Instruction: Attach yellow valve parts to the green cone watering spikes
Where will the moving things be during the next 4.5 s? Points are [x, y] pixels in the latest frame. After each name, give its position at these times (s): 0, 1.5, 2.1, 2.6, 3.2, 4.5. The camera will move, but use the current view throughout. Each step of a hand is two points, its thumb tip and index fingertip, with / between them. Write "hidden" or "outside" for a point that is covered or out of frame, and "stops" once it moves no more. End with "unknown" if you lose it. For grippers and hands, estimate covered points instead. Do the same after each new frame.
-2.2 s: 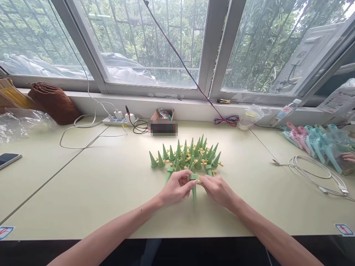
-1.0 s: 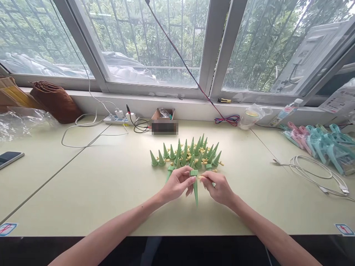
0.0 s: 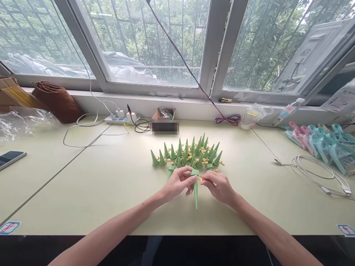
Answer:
left hand: [198, 177]/[197, 178] [200, 179]/[197, 182] [201, 185]/[199, 186] [196, 173]/[195, 176] [200, 177]/[197, 178] [196, 182]/[199, 179]
right hand: [202, 181]/[201, 184] [203, 180]/[205, 188] [200, 187]/[209, 196] [199, 180]/[198, 181] [199, 175]/[205, 187] [202, 171]/[206, 180]

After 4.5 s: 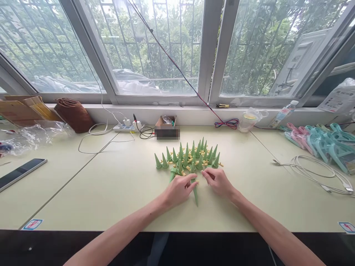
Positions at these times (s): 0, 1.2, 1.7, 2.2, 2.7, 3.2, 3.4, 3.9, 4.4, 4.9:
left hand: [197, 183]/[199, 180] [169, 168]/[173, 170] [169, 171]/[167, 176] [163, 173]/[163, 178] [197, 173]/[198, 174] [198, 177]/[199, 175] [200, 177]/[199, 177] [198, 174]/[199, 180] [195, 175]/[194, 176] [197, 180]/[193, 180]
right hand: [202, 172]/[207, 181] [204, 172]/[210, 181] [204, 172]/[210, 181] [205, 171]/[211, 181] [205, 171]/[209, 181] [203, 177]/[202, 176] [203, 179]/[201, 176] [202, 179]/[200, 176] [208, 171]/[205, 171] [208, 171]/[205, 170]

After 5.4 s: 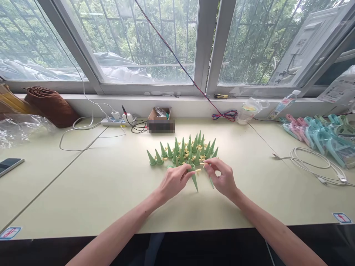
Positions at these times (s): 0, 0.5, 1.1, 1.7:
thin yellow valve pin: [203, 163] [206, 162] [203, 169] [202, 171]
right hand: [207, 166]/[204, 165] [209, 164]/[206, 164] [207, 169]/[204, 170] [205, 172]/[203, 174]

